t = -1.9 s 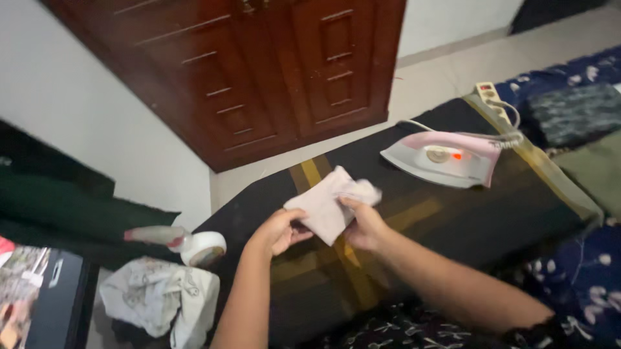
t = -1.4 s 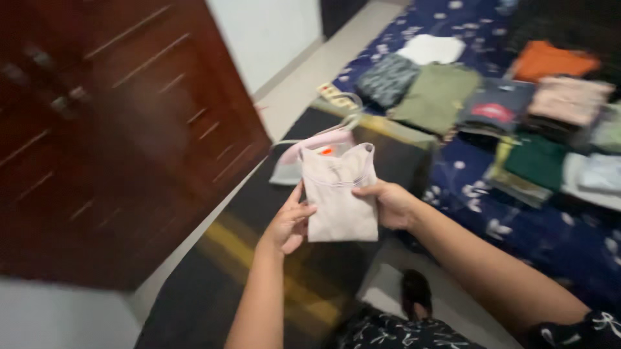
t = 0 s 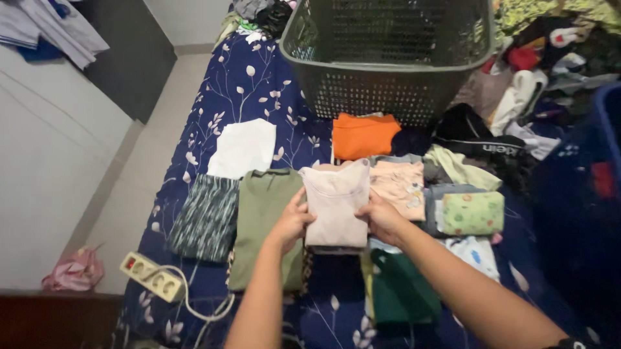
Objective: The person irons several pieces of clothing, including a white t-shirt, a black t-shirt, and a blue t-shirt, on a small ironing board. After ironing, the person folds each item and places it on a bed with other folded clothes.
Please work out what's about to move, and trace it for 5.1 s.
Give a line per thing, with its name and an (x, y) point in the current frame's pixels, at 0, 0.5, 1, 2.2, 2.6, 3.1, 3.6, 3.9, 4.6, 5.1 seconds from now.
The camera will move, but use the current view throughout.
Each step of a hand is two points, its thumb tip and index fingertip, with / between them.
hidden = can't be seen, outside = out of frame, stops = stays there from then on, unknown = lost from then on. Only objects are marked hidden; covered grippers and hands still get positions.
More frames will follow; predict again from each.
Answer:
folded pale pink top: (337, 206) (342, 214) (317, 214) hidden hidden hidden hidden hidden hidden hidden
left hand: (314, 219)/(304, 187) (321, 239)/(315, 227) (237, 268)/(221, 257) unknown
right hand: (357, 213)/(353, 187) (355, 226)/(374, 198) (259, 275)/(252, 232) unknown

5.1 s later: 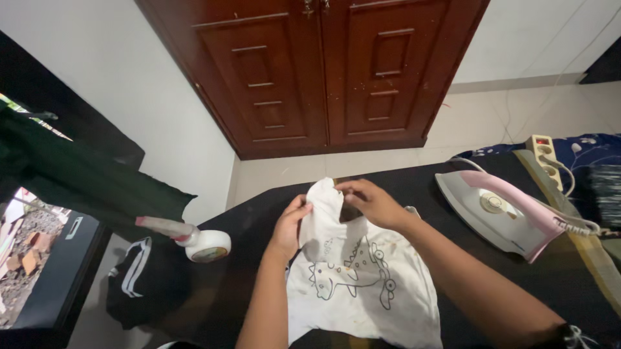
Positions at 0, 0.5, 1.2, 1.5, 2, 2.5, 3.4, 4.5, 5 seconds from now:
white dinosaur-print t-shirt: (354, 271) (352, 275) (353, 274) (358, 272) (282, 254) (289, 273) (303, 278) (335, 276) (337, 271)
pink and white iron: (499, 211) (499, 211) (499, 211) (499, 211) (499, 211) (499, 211) (499, 211) (417, 242) (423, 245)
left hand: (309, 207)/(316, 202) (326, 210)/(313, 177) (318, 212)/(315, 228) (323, 201)/(338, 212) (222, 212)/(203, 218) (282, 201)/(274, 194) (371, 220)/(377, 218) (354, 206)/(350, 205) (353, 200)/(350, 200)
right hand: (348, 200)/(339, 190) (336, 187)/(335, 194) (360, 164)/(355, 172) (360, 167)/(358, 172) (324, 179)/(319, 162) (360, 230)/(367, 201) (398, 242)/(414, 200) (400, 210)/(395, 189) (408, 217)/(404, 193)

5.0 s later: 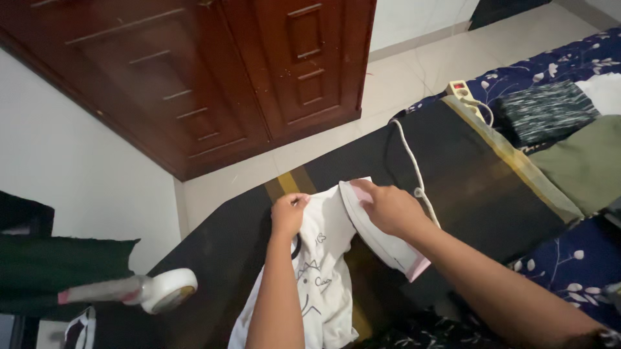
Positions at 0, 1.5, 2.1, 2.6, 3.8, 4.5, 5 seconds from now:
white dinosaur-print t-shirt: (309, 273) (310, 273) (278, 338) (292, 341) outside (320, 327) (318, 319)
pink and white iron: (383, 231) (378, 204) (441, 195) stops
left hand: (308, 197)/(305, 197) (306, 200)/(303, 198) (245, 267)/(244, 263) outside outside (289, 246)/(265, 217) (295, 238)/(286, 199)
right hand: (364, 204)/(354, 180) (366, 176)/(358, 156) (309, 221)/(307, 211) (244, 286)/(249, 288) outside/(182, 254) (366, 264)/(359, 233) (303, 226)/(289, 222)

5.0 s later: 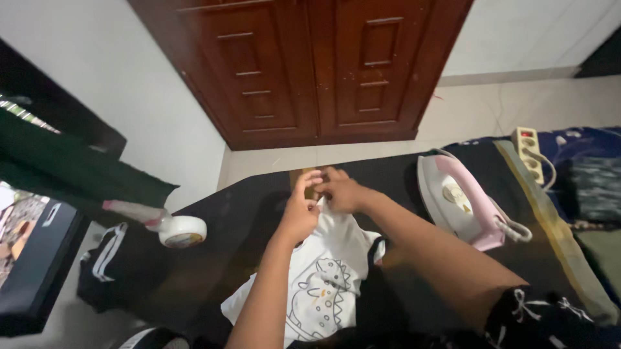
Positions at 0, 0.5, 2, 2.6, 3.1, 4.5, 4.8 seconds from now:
white dinosaur-print t-shirt: (318, 276) (319, 251) (320, 248) (329, 256) (334, 257) stops
pink and white iron: (458, 202) (458, 202) (453, 193) (349, 171) (351, 166) (341, 177) (419, 172)
left hand: (317, 210)/(318, 174) (317, 198)/(312, 174) (312, 207)/(299, 190) (302, 206)/(303, 206) (289, 202)/(290, 204) (278, 196)/(280, 197) (287, 196)/(283, 196)
right hand: (327, 205)/(315, 198) (337, 176)/(337, 169) (433, 166)/(458, 157) (334, 199)/(324, 186) (335, 193)/(326, 181) (316, 204)/(312, 191) (378, 168)/(383, 159)

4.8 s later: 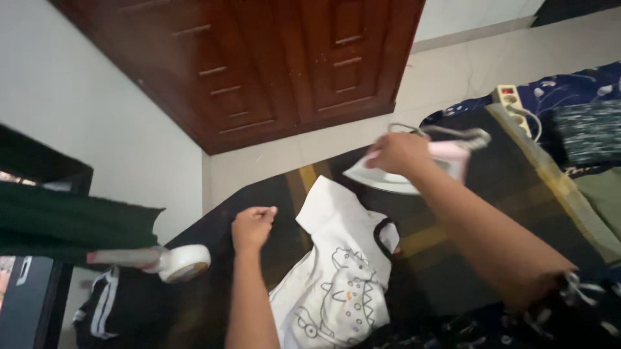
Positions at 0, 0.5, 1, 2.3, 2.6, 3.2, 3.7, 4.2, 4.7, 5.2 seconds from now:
white dinosaur-print t-shirt: (337, 271) (336, 274) (369, 200) (324, 218) (327, 226) (336, 238) (329, 233) stops
pink and white iron: (412, 167) (512, 187) (511, 188) (511, 188) (511, 188) (511, 188) (511, 188) (511, 188) (511, 188) (463, 209)
left hand: (276, 210)/(272, 211) (360, 222)/(365, 216) (357, 121)/(367, 112) (278, 265)/(252, 248) (270, 280)/(248, 255) (257, 242)/(244, 241) (248, 206)/(238, 206) (298, 220)/(282, 198) (303, 249)/(283, 224) (270, 292)/(258, 285)
right hand: (368, 168)/(371, 157) (440, 167)/(452, 143) (416, 202)/(417, 184) (418, 237)/(420, 237) (435, 243)/(429, 231) (406, 196)/(417, 182) (376, 150)/(385, 143) (361, 196)/(364, 171) (405, 228)/(405, 192) (450, 211)/(434, 183)

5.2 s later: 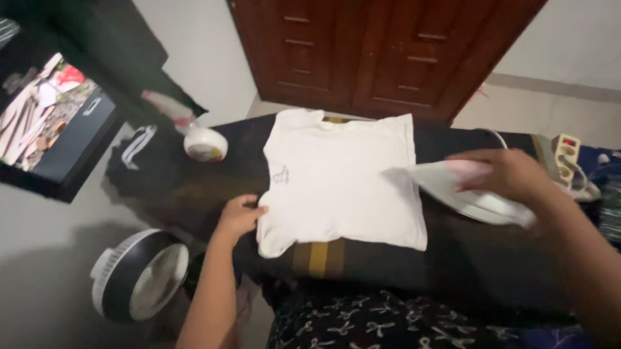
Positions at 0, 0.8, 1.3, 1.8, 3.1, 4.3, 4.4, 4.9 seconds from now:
white dinosaur-print t-shirt: (340, 182) (345, 174) (348, 169) (348, 179) (341, 182) (351, 190) (347, 192) (340, 199)
pink and white iron: (471, 190) (404, 215) (337, 212) (384, 207) (432, 143) (429, 134) (428, 127) (348, 128)
left hand: (265, 209)/(257, 200) (269, 205)/(267, 194) (267, 202)/(264, 193) (279, 198)/(270, 195) (265, 150)/(258, 150) (287, 137)/(269, 125) (284, 144)/(269, 129) (267, 148)/(253, 136)
right hand: (457, 192)/(454, 163) (384, 231)/(374, 206) (319, 225)/(314, 199) (362, 217)/(358, 190) (412, 126)/(427, 108) (408, 123)/(420, 104) (402, 135)/(402, 114) (328, 143)/(324, 125)

